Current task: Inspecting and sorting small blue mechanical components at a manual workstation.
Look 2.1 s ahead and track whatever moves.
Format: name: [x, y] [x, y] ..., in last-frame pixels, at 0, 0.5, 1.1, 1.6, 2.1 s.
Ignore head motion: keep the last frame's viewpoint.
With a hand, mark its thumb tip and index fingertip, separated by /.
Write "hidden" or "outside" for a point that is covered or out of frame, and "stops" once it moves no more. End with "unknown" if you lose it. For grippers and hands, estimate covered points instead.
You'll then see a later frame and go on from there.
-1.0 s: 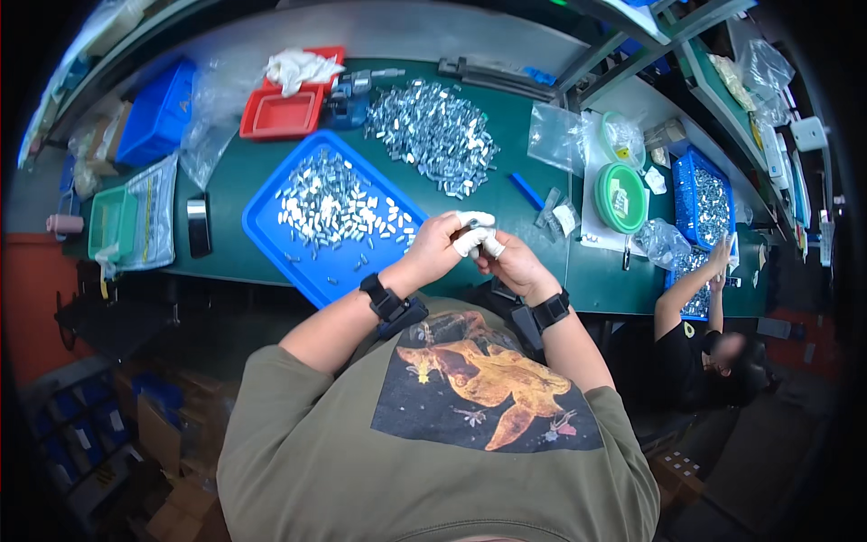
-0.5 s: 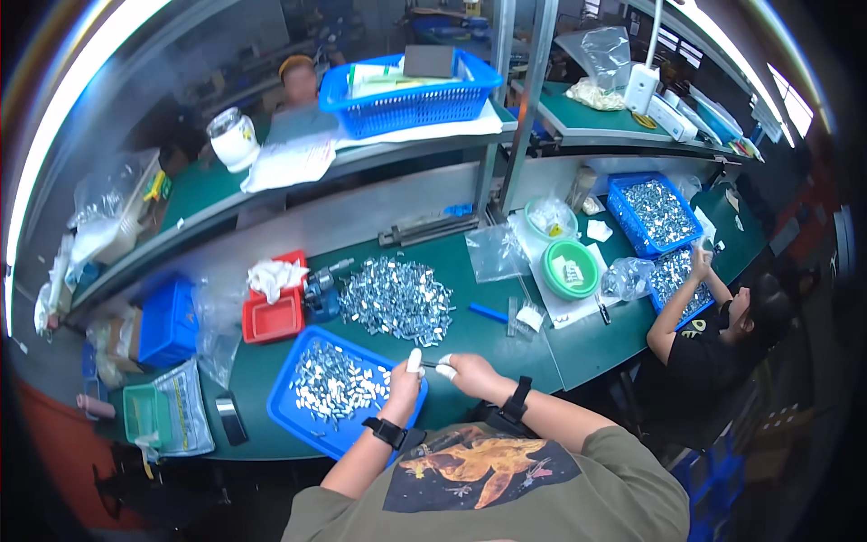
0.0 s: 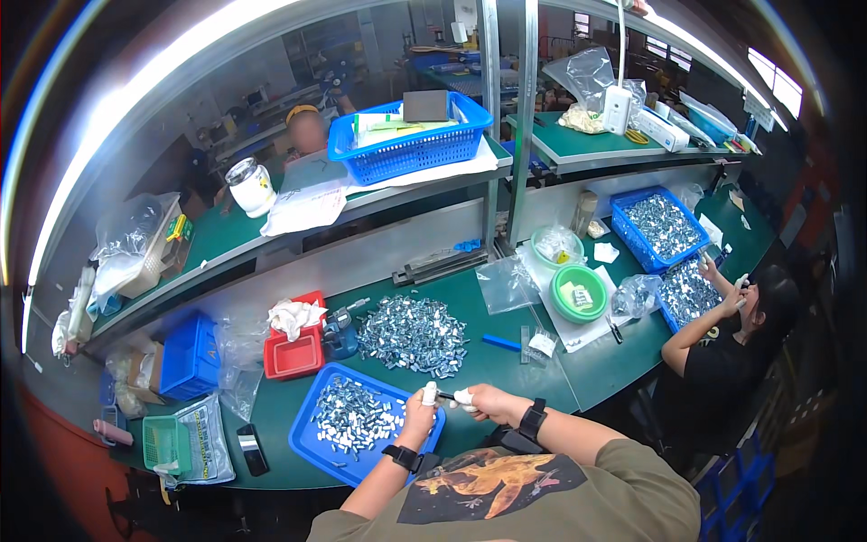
left hand: [433, 385]/[440, 397] [428, 390]/[436, 386] [413, 387]/[423, 382] [420, 380]/[428, 376] [422, 381]/[429, 376]
right hand: [457, 396]/[453, 407] [454, 404]/[449, 409] [437, 402]/[434, 414] [437, 396]/[437, 406] [441, 397]/[442, 402]

